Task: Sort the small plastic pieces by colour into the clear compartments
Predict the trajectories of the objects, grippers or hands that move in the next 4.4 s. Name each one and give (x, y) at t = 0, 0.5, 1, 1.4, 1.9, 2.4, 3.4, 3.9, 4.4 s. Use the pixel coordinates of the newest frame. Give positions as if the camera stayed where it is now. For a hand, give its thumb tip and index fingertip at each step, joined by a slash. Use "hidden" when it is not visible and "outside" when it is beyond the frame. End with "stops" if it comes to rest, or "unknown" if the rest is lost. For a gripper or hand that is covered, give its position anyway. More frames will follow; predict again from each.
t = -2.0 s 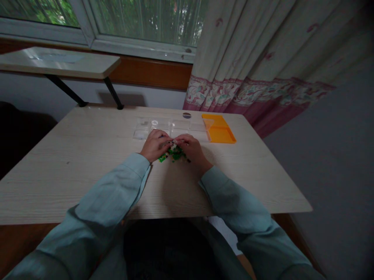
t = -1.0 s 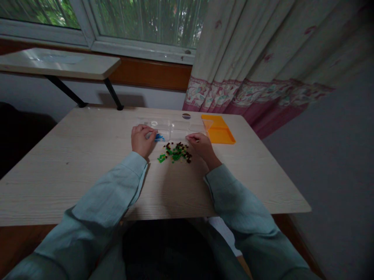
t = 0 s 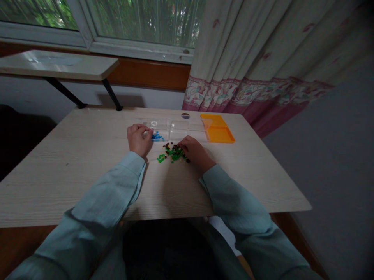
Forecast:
left hand: (151, 130)/(150, 131) (166, 146)/(169, 144) (165, 148)/(171, 147) (164, 154)/(162, 153) (167, 164)/(163, 158) (165, 144)/(166, 142) (167, 147)/(173, 146) stops
right hand: (182, 146)/(177, 146) (182, 146)/(174, 142) (185, 145)/(177, 144) (191, 148)/(188, 145) (188, 145)/(183, 146) (189, 158)/(186, 149) (185, 146)/(182, 146) (176, 146)/(175, 145) (177, 146)/(175, 147)

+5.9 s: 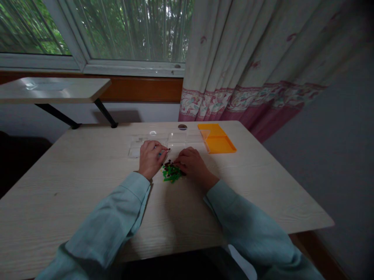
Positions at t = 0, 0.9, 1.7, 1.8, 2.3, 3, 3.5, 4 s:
left hand: (167, 151)/(167, 149) (167, 150)/(166, 148) (170, 152)/(173, 148) (173, 155)/(175, 150) (174, 157)/(176, 153) (166, 148)/(164, 147) (167, 150)/(167, 149) (167, 151)/(168, 149)
right hand: (175, 165)/(175, 163) (177, 160)/(176, 160) (182, 151)/(180, 152) (183, 151)/(180, 152) (179, 153)/(177, 156) (184, 151)/(183, 153) (184, 154)/(182, 155) (181, 156)/(180, 158)

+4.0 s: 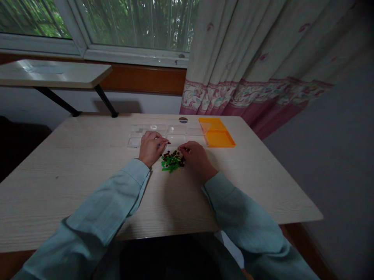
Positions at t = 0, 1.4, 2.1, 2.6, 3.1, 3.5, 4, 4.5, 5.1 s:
small dark brown plastic piece: hidden hidden (175, 147) (168, 138) (167, 138) (169, 139) (174, 143) stops
left hand: (167, 142)/(168, 141) (170, 145)/(171, 143) (173, 150)/(175, 148) (166, 140)/(167, 139) (166, 140)/(166, 140) (167, 142)/(168, 140) (166, 141)/(169, 139) (168, 142)/(170, 140) (175, 150)/(176, 144)
right hand: (180, 149)/(179, 150) (177, 157)/(176, 155) (179, 149)/(176, 148) (183, 147)/(180, 146) (182, 153)/(180, 153) (181, 154)/(180, 154) (181, 153)/(180, 154) (181, 152)/(180, 153) (180, 146)/(177, 147)

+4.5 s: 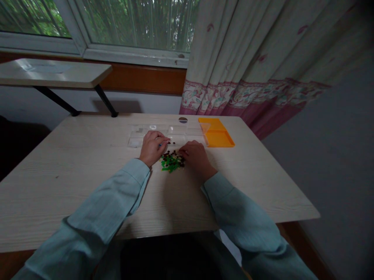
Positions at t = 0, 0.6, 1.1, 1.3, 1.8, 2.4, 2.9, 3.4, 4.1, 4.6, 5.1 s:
left hand: (167, 142)/(170, 140) (174, 150)/(176, 144) (173, 148)/(175, 146) (172, 146)/(173, 144) (169, 142)/(169, 141) (169, 142)/(169, 141) (169, 142)/(169, 141) (169, 142)/(169, 141) (167, 141)/(169, 139) (172, 148)/(176, 143) (173, 148)/(175, 148)

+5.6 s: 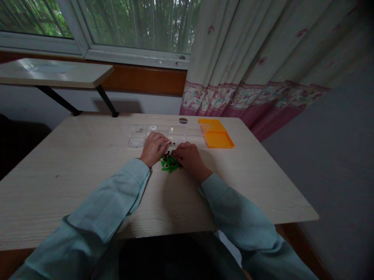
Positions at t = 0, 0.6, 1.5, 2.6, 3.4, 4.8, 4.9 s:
right hand: (174, 155)/(172, 155) (175, 154)/(175, 154) (180, 147)/(179, 148) (179, 149)/(177, 148) (174, 155)/(173, 154) stops

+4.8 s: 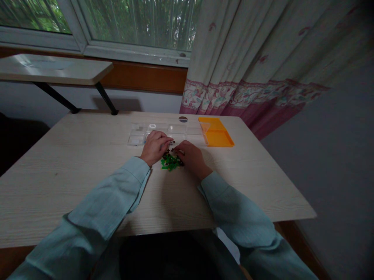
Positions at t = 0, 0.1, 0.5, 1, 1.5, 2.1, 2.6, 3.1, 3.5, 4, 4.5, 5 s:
left hand: (170, 143)/(174, 140) (170, 143)/(173, 140) (170, 143)/(173, 140) (170, 143)/(173, 141) (173, 147)/(178, 142) (175, 147)/(174, 145) (171, 141)/(171, 141) (171, 141)/(170, 141) (170, 141)/(169, 140) (168, 139)/(168, 137) (167, 139)/(170, 135) (176, 150)/(177, 144)
right hand: (177, 151)/(175, 151) (176, 152)/(173, 151) (175, 152)/(172, 150) (177, 152)/(177, 152) (179, 144)/(178, 146) (179, 144)/(176, 146) (187, 152)/(187, 152) (187, 153)/(187, 154) (186, 153)/(186, 155) (186, 153)/(186, 154) (185, 147)/(184, 149) (179, 146)/(178, 149)

